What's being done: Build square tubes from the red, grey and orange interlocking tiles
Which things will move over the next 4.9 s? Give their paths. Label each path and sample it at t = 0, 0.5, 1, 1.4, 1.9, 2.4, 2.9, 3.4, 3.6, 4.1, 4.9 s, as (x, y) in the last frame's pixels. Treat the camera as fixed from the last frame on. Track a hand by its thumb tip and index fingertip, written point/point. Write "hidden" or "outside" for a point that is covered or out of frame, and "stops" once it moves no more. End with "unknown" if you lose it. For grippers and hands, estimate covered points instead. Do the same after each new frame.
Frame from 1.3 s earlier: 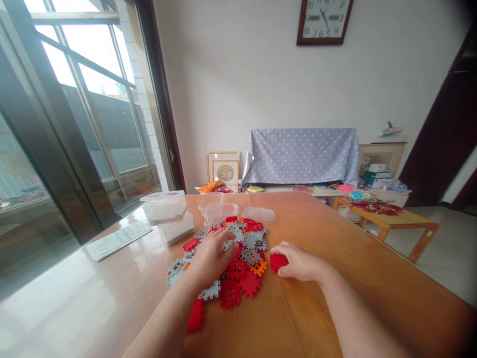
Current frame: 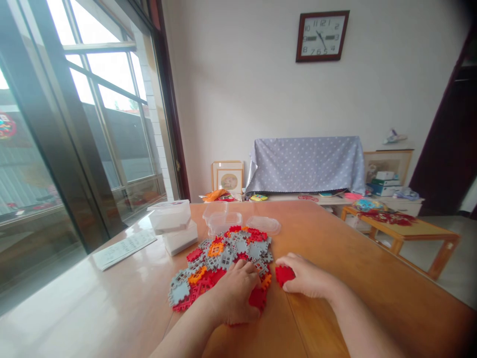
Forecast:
solid red square tile: (257, 297) (257, 295) (259, 272) (270, 260) (264, 265) (284, 259) (286, 273) (285, 272) (286, 273) (286, 273) (283, 278)
left hand: (259, 318)/(258, 297) (265, 304)/(266, 303) (256, 258)/(252, 272) (263, 260)/(265, 269) (258, 262)/(251, 257) (253, 254)/(248, 254) (243, 249)/(240, 253) (241, 249)/(239, 253) (240, 249)/(237, 252) (237, 248)/(235, 252) (229, 289)/(229, 269)
right hand: (289, 290)/(277, 270) (285, 288)/(278, 269) (278, 256)/(275, 252) (266, 263)/(258, 263) (264, 280)/(258, 248) (286, 269)/(280, 251) (290, 287)/(285, 272) (289, 286)/(284, 273) (289, 288)/(283, 272) (292, 286)/(283, 269) (275, 264)/(273, 258)

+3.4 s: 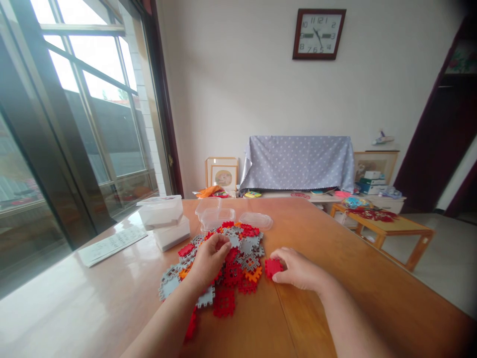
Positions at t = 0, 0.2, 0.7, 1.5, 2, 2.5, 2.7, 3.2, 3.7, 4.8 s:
solid red square tile: hidden hidden hidden hidden hidden (242, 256) (247, 259) (275, 254) (274, 265) (271, 273)
left hand: (232, 244)/(229, 248) (230, 243)/(228, 247) (228, 243)/(226, 246) (219, 282)/(220, 264) (209, 260)/(211, 261) (238, 253)/(232, 251) (244, 257)/(237, 253) (238, 250)/(233, 250) (227, 244)/(224, 247) (214, 265)/(225, 259)
right hand: (277, 279)/(273, 266) (277, 280)/(272, 265) (280, 278)/(272, 263) (265, 258)/(263, 253) (264, 256)/(262, 251) (256, 268)/(250, 240) (255, 272)/(247, 245) (277, 265)/(271, 250) (279, 276)/(272, 264) (261, 259)/(258, 253)

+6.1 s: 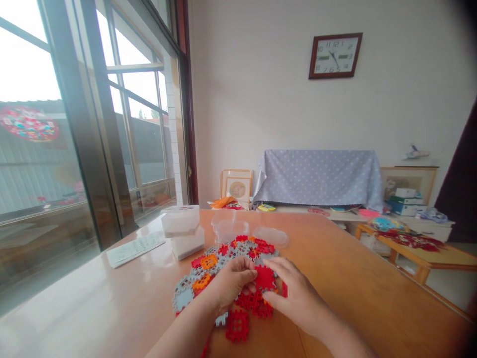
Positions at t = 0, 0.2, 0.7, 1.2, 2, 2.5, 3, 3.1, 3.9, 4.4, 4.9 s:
solid red square tile: (265, 277) (270, 284) (294, 283) (290, 293) (290, 293) (290, 293) (290, 293) (290, 293) (290, 293) (290, 293) hidden
solid red square tile: hidden hidden hidden hidden hidden hidden hidden hidden hidden (223, 255) (253, 262)
left hand: (261, 274)/(255, 273) (265, 279)/(260, 275) (250, 265)/(246, 264) (247, 262)/(243, 263) (257, 309)/(261, 291) (235, 267)/(241, 261) (258, 324)/(266, 294) (254, 305)/(261, 295) (226, 258)/(226, 246) (224, 257)/(229, 255) (244, 266)/(249, 264)
right hand: (271, 293)/(264, 262) (274, 294)/(265, 271) (297, 293)/(288, 277) (296, 297)/(286, 278) (280, 281)/(275, 268) (279, 279)/(275, 268) (279, 278)/(276, 267) (279, 278)/(275, 268) (279, 276)/(276, 268) (280, 275)/(276, 267) (276, 276)/(272, 259)

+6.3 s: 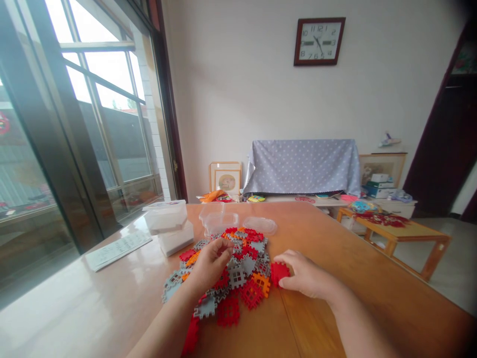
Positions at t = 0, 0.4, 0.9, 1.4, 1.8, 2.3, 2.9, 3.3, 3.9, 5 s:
solid red square tile: hidden hidden hidden hidden (188, 255) (218, 244) (261, 271) (279, 264) (280, 272) (280, 272)
left hand: (232, 250)/(233, 253) (230, 248)/(230, 252) (207, 241)/(209, 241) (187, 259)/(188, 257) (190, 259)/(187, 255) (213, 255)/(213, 234) (251, 286)/(255, 247) (241, 267)/(245, 248) (240, 270)/(241, 249) unknown
right hand: (284, 282)/(275, 267) (284, 283)/(273, 265) (279, 268)/(275, 253) (275, 261)/(272, 254) (274, 261)/(272, 255) (272, 261)/(268, 251) (266, 281)/(256, 259) (285, 274)/(275, 255) (282, 267)/(277, 252) (282, 256)/(279, 247)

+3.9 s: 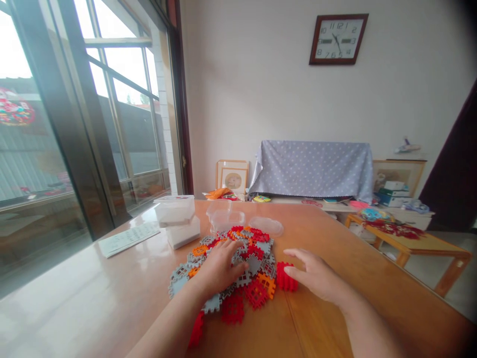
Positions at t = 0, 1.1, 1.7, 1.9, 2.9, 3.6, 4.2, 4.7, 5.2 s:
right hand: (289, 270)/(284, 254) (289, 259)/(286, 249) (288, 257)/(285, 249) (288, 257)/(285, 249) (283, 259)/(281, 252) (282, 260)/(280, 253) (282, 261)/(279, 253) (282, 259)/(279, 253) (285, 256)/(281, 249)

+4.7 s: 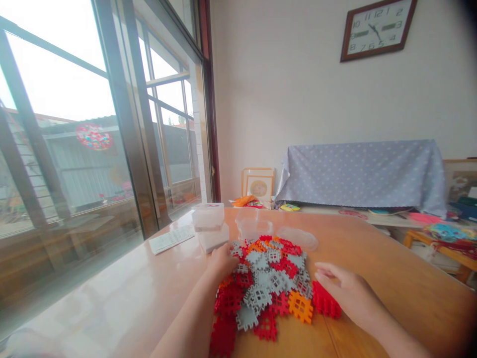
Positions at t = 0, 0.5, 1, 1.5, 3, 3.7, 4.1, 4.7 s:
solid red square tile: hidden (238, 254) (244, 248) (292, 274) (324, 285) (326, 288) stops
right hand: (319, 275)/(315, 267) (323, 272)/(317, 263) (323, 269)/(317, 261) (301, 281)/(295, 275) (332, 296)/(322, 274) (329, 306)/(317, 270) (323, 283)/(321, 259) (322, 273)/(319, 259)

